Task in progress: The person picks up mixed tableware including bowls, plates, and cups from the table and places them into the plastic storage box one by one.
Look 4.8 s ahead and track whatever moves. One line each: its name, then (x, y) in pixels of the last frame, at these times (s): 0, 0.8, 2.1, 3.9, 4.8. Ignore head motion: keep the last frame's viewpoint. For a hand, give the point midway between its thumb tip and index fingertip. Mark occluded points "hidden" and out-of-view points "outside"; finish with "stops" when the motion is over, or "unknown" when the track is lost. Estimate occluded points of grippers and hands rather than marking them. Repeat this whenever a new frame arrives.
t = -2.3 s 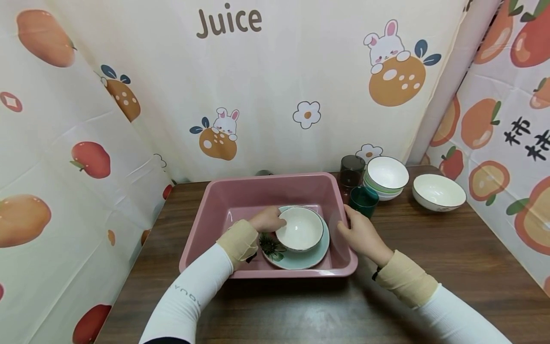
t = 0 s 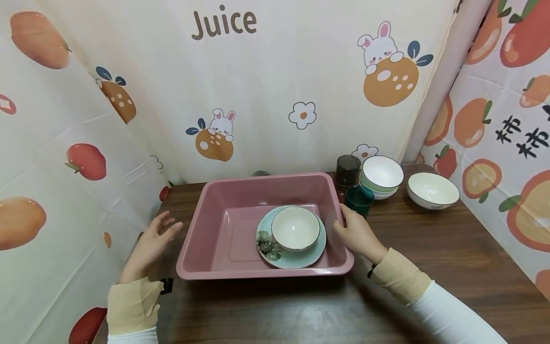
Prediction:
left hand: (173, 218) (198, 238) stops
right hand: (335, 215) (336, 214) (431, 167) (455, 204) (457, 195)

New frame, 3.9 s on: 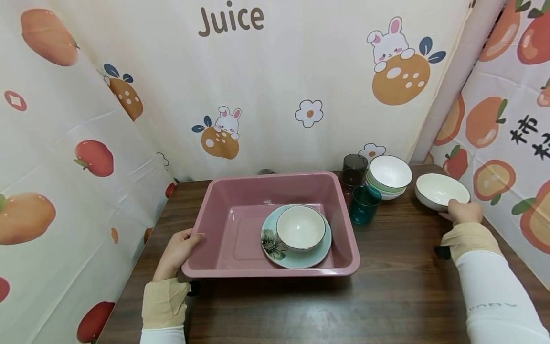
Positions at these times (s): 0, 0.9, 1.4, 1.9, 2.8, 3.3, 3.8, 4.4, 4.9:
cream bowl with dark rim: (442, 192) (445, 185) (430, 178) (411, 170) (343, 195) (333, 201) (325, 202) (317, 205) (309, 207)
left hand: (202, 236) (202, 238) (202, 237) (202, 237) (200, 231) (189, 210) (226, 195) (285, 200) (294, 205)

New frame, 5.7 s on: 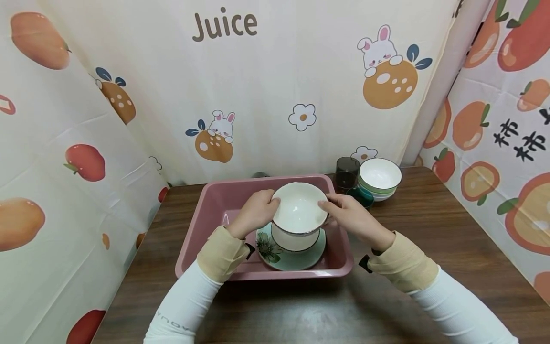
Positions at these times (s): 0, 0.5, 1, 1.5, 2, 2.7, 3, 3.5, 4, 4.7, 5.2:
cream bowl with dark rim: (299, 208) (295, 209) (292, 221) (294, 226) stops
left hand: (279, 202) (275, 202) (276, 210) (280, 214) (279, 219) (278, 220) (274, 212) (244, 191) (191, 187) (185, 222) (198, 237)
right hand: (318, 203) (337, 200) (338, 210) (337, 214) stops

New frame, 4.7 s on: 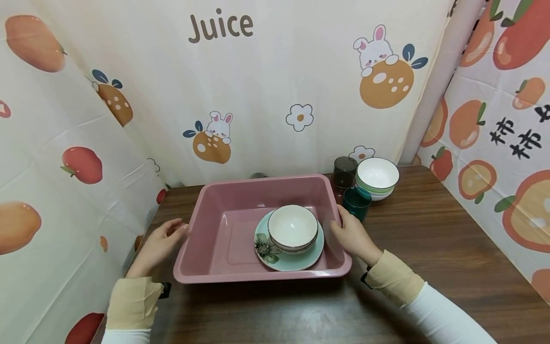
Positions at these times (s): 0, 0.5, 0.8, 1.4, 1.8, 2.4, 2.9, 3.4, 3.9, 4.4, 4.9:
left hand: (183, 224) (196, 239) stops
right hand: (333, 213) (333, 214) (333, 214) (339, 204) (366, 173) (396, 152) (403, 172) (401, 180) (401, 177) (403, 174) (406, 167)

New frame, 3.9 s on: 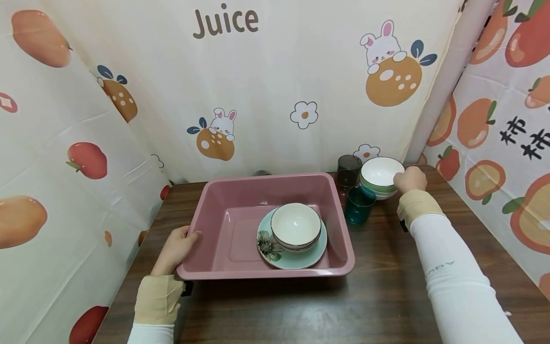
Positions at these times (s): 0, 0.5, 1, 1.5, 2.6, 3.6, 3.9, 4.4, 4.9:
white bowl with black rim: (382, 173) (383, 173) (386, 163) (381, 151) (327, 181) (306, 196) (302, 198) (295, 205) (293, 207)
left hand: (198, 236) (198, 235) (199, 236) (198, 236) (199, 235) (204, 194) (241, 194) (278, 205) (279, 205)
right hand: (407, 177) (409, 174) (413, 166) (408, 155) (349, 179) (326, 191) (324, 197) (314, 200) (312, 203)

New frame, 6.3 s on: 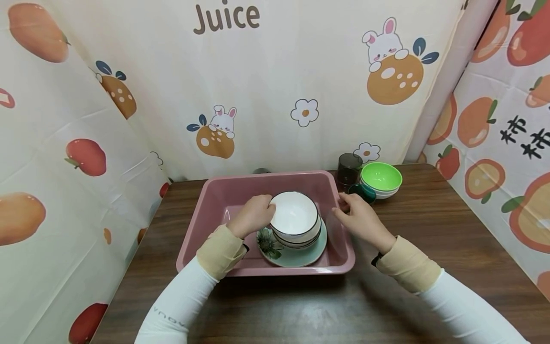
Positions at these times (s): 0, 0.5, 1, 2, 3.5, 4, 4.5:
left hand: (275, 208) (276, 212) (276, 212) (279, 216) (220, 186) (176, 206) (196, 231)

